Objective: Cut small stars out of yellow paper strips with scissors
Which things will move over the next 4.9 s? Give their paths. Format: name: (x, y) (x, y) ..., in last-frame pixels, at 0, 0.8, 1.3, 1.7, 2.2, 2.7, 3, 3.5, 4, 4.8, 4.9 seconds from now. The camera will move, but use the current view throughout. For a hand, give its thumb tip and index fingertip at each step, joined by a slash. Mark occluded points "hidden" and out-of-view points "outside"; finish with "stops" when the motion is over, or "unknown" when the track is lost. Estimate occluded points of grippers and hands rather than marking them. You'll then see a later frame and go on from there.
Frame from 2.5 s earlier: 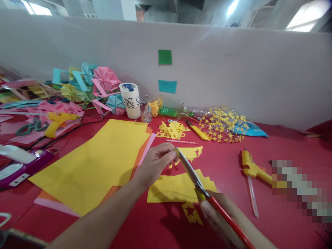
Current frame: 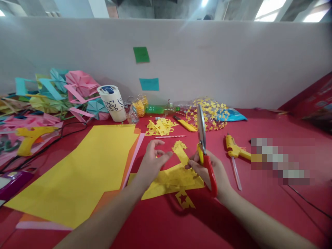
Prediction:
red-handled scissors: (204, 152) (191, 167) (189, 170) (189, 170) (188, 170) stops
yellow paper strip with star cutouts: (182, 156) (161, 150) (160, 152) (158, 153) (158, 154) (157, 154) (156, 154) (162, 154) (163, 150) (159, 151) (157, 146)
left hand: (171, 153)/(167, 145) (160, 146)/(157, 151) (161, 145)/(156, 143) (161, 145)/(156, 145) (161, 145)/(157, 146) (160, 145)/(156, 147) (160, 145)/(155, 147) (161, 146)/(159, 150) (161, 146)/(161, 150) (158, 144)/(155, 149) (157, 143)/(155, 146)
right hand: (189, 160)/(196, 162) (185, 180)/(198, 182) (184, 185)/(196, 188) (182, 185)/(196, 189) (182, 183)/(197, 188) (183, 177)/(196, 188) (184, 177)/(198, 187) (182, 179)/(196, 188) (183, 177)/(191, 191) (181, 176)/(196, 189) (181, 177)/(197, 188)

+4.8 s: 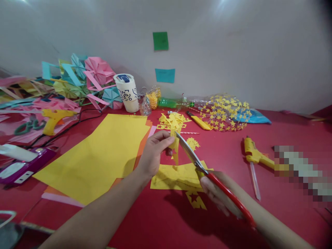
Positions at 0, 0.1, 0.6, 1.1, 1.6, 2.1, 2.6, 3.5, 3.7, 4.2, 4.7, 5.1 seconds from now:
red-handled scissors: (202, 169) (202, 169) (206, 164) (201, 170) (206, 165) (213, 159) (214, 153) (204, 159) (203, 159) (207, 167) (201, 169) (201, 170)
yellow paper strip with star cutouts: (175, 145) (173, 140) (180, 131) (167, 129) (185, 151) (195, 160) (200, 169) (191, 157) (188, 157) (163, 131) (160, 130) (164, 133)
left hand: (174, 138)/(170, 143) (173, 137)/(171, 140) (186, 148)/(188, 161) (170, 133)/(169, 141) (177, 141)/(177, 144) (180, 151)/(183, 152) (192, 166)/(200, 162) (200, 164)/(190, 171) (200, 166)/(191, 172) (169, 133)/(168, 144) (168, 132)/(168, 145) (172, 134)/(173, 148)
right hand: (197, 175)/(211, 190) (197, 176)/(212, 190) (201, 168)/(207, 185) (195, 177)/(209, 190) (199, 172)/(209, 186) (202, 164)/(212, 176) (201, 162)/(209, 173) (204, 176)/(207, 175) (202, 174)/(207, 175) (201, 180)/(215, 188) (194, 180)/(210, 190) (194, 177)/(204, 190)

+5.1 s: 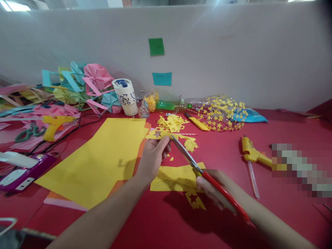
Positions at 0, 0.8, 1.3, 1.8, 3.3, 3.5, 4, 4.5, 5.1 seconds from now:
yellow paper strip with star cutouts: (161, 135) (162, 136) (162, 137) (162, 137) (161, 137) (158, 144) (161, 149) stops
left hand: (170, 136)/(171, 149) (170, 137)/(172, 152) (170, 137)/(172, 153) (170, 137)/(172, 153) (170, 138)/(172, 152) (171, 141)/(171, 150) (175, 141)/(175, 153) stops

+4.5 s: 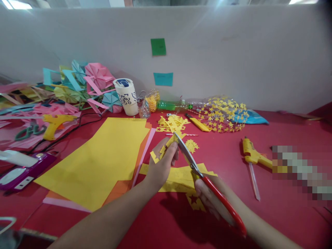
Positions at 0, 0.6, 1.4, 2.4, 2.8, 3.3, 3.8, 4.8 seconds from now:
red-handled scissors: (198, 172) (198, 172) (208, 161) (202, 169) stops
yellow paper strip with star cutouts: (162, 150) (162, 148) (184, 169) (169, 133) (169, 131) stops
left hand: (176, 142)/(176, 155) (176, 142)/(175, 156) (190, 177)/(188, 181) (172, 139)/(171, 146) stops
right hand: (192, 177)/(202, 194) (191, 178)/(204, 193) (196, 174)/(203, 181) (196, 182)/(210, 189) (195, 181)/(204, 191) (193, 183)/(211, 191) stops

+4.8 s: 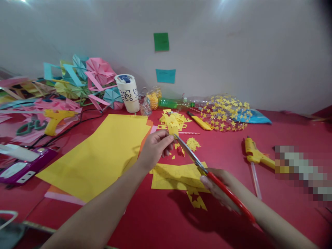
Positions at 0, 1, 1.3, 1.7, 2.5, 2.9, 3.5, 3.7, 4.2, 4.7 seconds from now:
yellow paper strip with star cutouts: (172, 127) (164, 133) (164, 133) (164, 133) (173, 126) (176, 127) (186, 129) stops
left hand: (174, 136)/(172, 144) (177, 140)/(177, 151) (177, 141)/(177, 152) (177, 141)/(177, 151) (172, 134)/(170, 141) stops

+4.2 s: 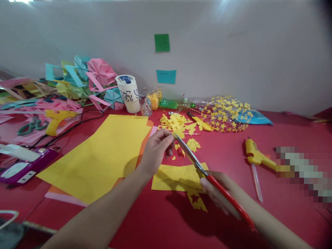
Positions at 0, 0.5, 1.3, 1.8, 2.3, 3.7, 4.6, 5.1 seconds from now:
yellow paper strip with star cutouts: (186, 129) (186, 129) (185, 129) (182, 126) (180, 126) (183, 126) (182, 127) (186, 130)

